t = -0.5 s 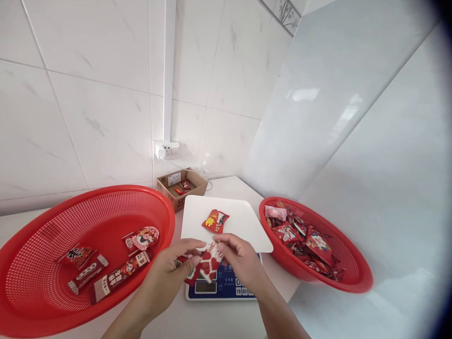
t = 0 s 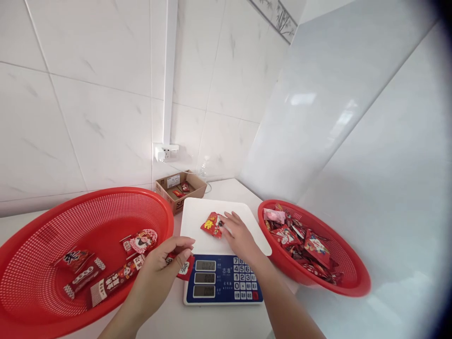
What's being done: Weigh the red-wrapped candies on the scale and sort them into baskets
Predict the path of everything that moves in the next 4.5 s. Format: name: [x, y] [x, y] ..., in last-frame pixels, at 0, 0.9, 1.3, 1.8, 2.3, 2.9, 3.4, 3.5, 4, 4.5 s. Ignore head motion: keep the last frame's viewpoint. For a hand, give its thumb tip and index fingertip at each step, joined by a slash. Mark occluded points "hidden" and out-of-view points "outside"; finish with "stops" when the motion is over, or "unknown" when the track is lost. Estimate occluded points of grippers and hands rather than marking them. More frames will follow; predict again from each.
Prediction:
red and white giraffe-pattern candy packet: [220, 254] [243, 236] [243, 236] [243, 236] [243, 236] [243, 236] [243, 236] [243, 236] [239, 235] [237, 226]
red candy with white label: [184, 267] [190, 267] [206, 261] [205, 257] [204, 260] [214, 241] [213, 237] [214, 236] stops
left hand: [190, 248]/[193, 245] [194, 250]/[198, 247] [198, 253]/[194, 245] [198, 248]/[192, 259] [196, 246]/[191, 258] [190, 242]/[188, 237] [192, 243]/[190, 240] [192, 242]/[191, 239] [194, 245]/[193, 242] [194, 246]/[193, 243]
right hand: [223, 227]/[220, 217] [200, 256]/[193, 257] [207, 259]/[214, 268] [209, 257]/[210, 266] [208, 259]/[207, 264] [219, 246]/[214, 245] [220, 239]/[213, 237] [222, 238]/[216, 237] [240, 237]/[233, 234] [217, 238]/[215, 226]

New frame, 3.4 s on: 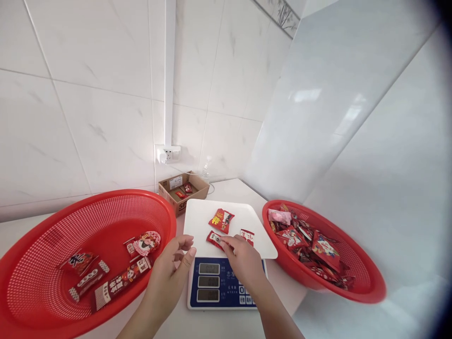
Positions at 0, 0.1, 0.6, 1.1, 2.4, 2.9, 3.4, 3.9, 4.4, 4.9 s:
red and white giraffe-pattern candy packet: [247, 236] [247, 236] [243, 237] [241, 228] [238, 239] stops
small dark red candy: hidden hidden hidden hidden hidden hidden hidden [309, 231] [239, 219] [235, 221]
left hand: [194, 246]/[193, 242] [194, 245]/[193, 242] [196, 248]/[195, 244] [196, 249]/[196, 246] [197, 250]/[193, 244] [199, 252]/[194, 243] [201, 256]/[196, 246] [198, 254]/[195, 245] stops
right hand: [223, 241]/[217, 239] [226, 241]/[219, 239] [244, 239]/[237, 236] [221, 239]/[218, 227] [300, 258]/[294, 240] [299, 259]/[294, 248] [297, 262]/[288, 251] [307, 236]/[302, 226] [246, 223]/[240, 217] [241, 240]/[232, 235]

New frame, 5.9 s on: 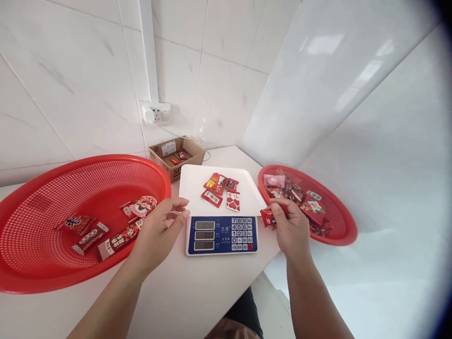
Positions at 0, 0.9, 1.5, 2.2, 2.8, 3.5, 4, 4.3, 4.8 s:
small red candy: [268, 216] [232, 186] [227, 197] stops
right hand: [272, 202]/[269, 202] [229, 190]/[228, 177] [251, 198]/[248, 190] [243, 205]/[239, 200] [237, 206]/[232, 203] [235, 207]/[235, 207] [222, 205]/[219, 196] [223, 206]/[221, 196] [256, 209]/[255, 200]

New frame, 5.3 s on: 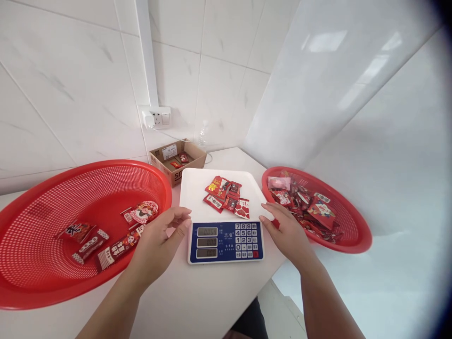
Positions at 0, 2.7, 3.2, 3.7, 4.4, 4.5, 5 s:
red and white giraffe-pattern candy packet: [242, 207] [242, 207] [242, 207] [242, 207] [241, 208] [241, 209] [185, 178]
red plastic basket: [83, 231] hidden hidden [91, 218] stops
right hand: [263, 216]/[261, 205] [281, 215]/[281, 207] [281, 215]/[281, 208] [281, 215]/[281, 208] [237, 212]/[234, 198] [239, 212]/[233, 199] [209, 179]/[211, 150]

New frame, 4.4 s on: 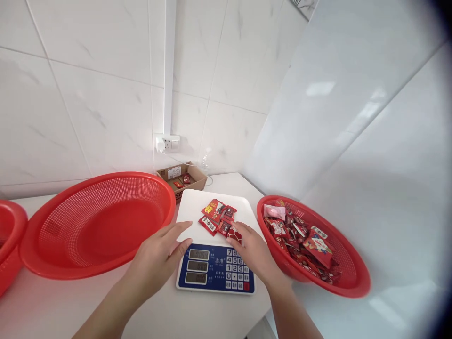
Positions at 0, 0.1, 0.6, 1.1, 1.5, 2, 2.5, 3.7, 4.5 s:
red candy packet with yellow print: [214, 209] [214, 209] [214, 209] [214, 209] [214, 209] [196, 192] [133, 225] stops
red and white giraffe-pattern candy packet: [234, 234] [234, 235] [186, 199] [111, 213] stops
red candy with white label: [208, 224] [208, 224] [208, 224] [205, 220] [131, 216] stops
small dark red candy: [230, 213] [230, 213] [230, 213] [230, 213] [230, 213] [230, 213] [230, 213] [215, 210] [167, 220]
small red candy: [224, 227] [224, 227] [224, 227] [224, 227] [224, 227] [224, 227] [225, 228] [149, 204] [149, 204]
left hand: [187, 237]/[190, 223] [189, 239]/[193, 228] [183, 245]/[189, 240] [175, 243]/[181, 230] [175, 257]/[183, 238] [176, 257]/[185, 238] [176, 257]/[184, 238] [174, 258]/[184, 239] [155, 218]/[160, 213]
right hand: [230, 237]/[229, 222] [232, 237]/[228, 224] [204, 202]/[210, 177] [204, 225]/[200, 219] [196, 203]/[199, 186] [192, 197]/[194, 184] [231, 230]/[219, 224] [219, 207]/[210, 206] [173, 209]/[175, 203]

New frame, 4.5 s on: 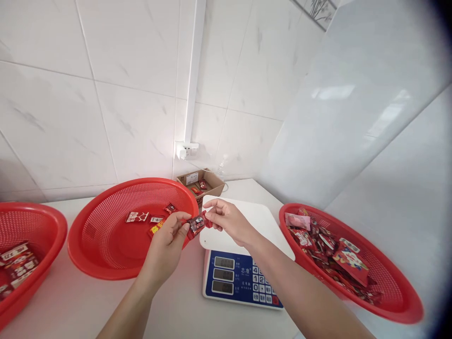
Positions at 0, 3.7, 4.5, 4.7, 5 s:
small dark red candy: [197, 225] hidden [173, 232] stops
handful of red-wrapped candies: hidden hidden [215, 250] [207, 244] [199, 240]
red candy with white label: hidden hidden [230, 230] [239, 223] [235, 224]
right hand: [204, 215]/[203, 209] [334, 233]/[324, 225] [236, 237]/[228, 221] [242, 222]/[238, 215] [240, 224]/[235, 214]

